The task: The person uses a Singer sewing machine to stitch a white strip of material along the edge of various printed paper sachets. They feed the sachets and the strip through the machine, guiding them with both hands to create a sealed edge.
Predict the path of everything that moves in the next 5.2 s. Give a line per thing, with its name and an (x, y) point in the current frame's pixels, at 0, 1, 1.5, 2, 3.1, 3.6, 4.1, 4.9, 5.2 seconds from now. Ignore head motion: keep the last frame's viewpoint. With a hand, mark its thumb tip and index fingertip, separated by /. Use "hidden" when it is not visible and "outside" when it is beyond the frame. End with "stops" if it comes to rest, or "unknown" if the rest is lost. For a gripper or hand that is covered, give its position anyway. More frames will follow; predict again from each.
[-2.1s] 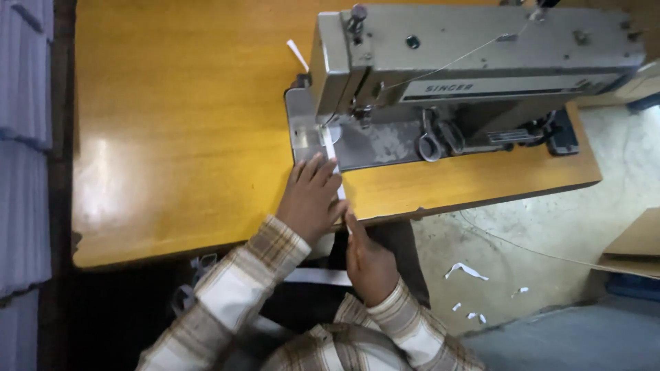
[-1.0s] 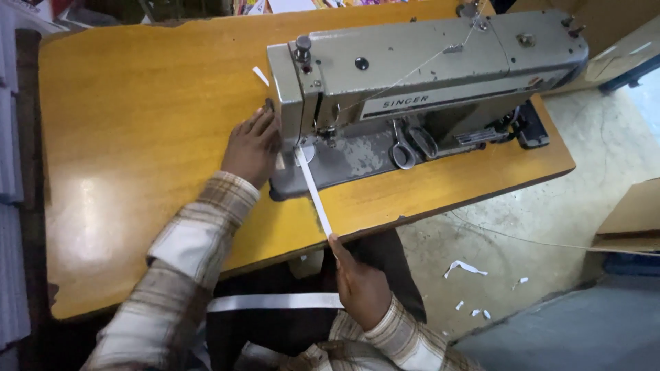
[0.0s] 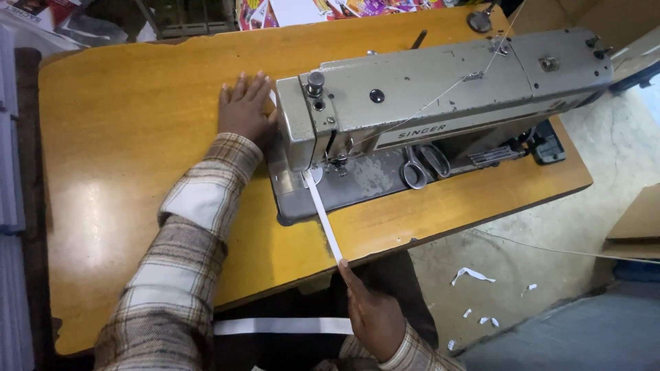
left hand: (279, 107)/(272, 78) (256, 128)/(236, 96) (126, 156)/(87, 127) outside unknown

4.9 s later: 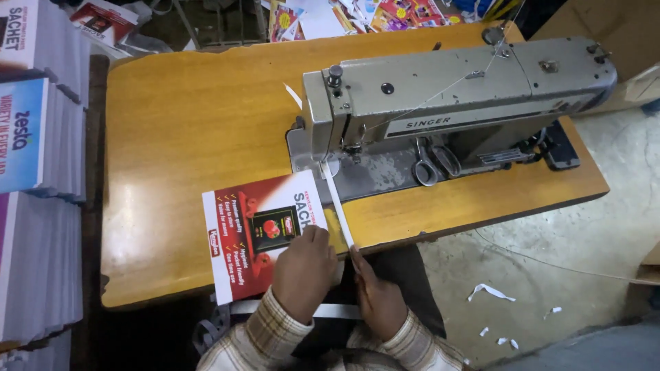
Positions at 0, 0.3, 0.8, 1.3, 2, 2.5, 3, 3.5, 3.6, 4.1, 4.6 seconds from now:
red and white printed sachet sheet: (268, 236) (271, 237) (274, 236) (277, 239) (278, 239) (278, 239) (286, 245) (282, 229) (282, 227) (281, 228) (278, 223)
left hand: (328, 247)/(324, 246) (350, 261)/(332, 247) (332, 270)/(325, 229) (337, 274)/(327, 234) (335, 275)/(328, 236) (333, 274)/(328, 236) (335, 287)/(336, 250) (348, 281)/(331, 232) (346, 268)/(332, 230) (333, 229)/(336, 208) (350, 238)/(333, 205)
right hand: (358, 280)/(355, 249) (359, 280)/(356, 249) (356, 281)/(354, 252) (356, 281)/(354, 250) (356, 281)/(355, 251) (356, 282)/(355, 251) (362, 279)/(356, 248) (356, 277)/(353, 246) (355, 276)/(353, 245) (354, 284)/(347, 254) (350, 282)/(337, 252)

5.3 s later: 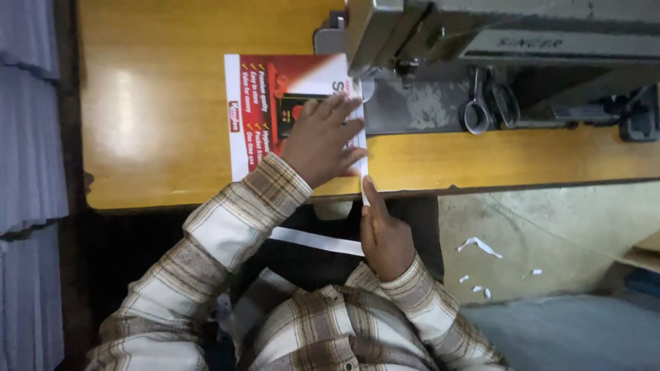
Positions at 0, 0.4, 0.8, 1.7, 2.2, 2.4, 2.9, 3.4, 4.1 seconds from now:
left hand: (371, 154)/(364, 125) (366, 162)/(362, 147) (371, 167)/(366, 138) (366, 176)/(362, 162) (361, 190)/(367, 181) (361, 192)/(366, 183) (360, 186)/(375, 173) (357, 188)/(368, 177) (354, 196)/(365, 182)
right hand: (363, 211)/(362, 174) (371, 212)/(367, 181) (363, 214)/(364, 177) (372, 222)/(368, 190) (368, 223)/(370, 188) stops

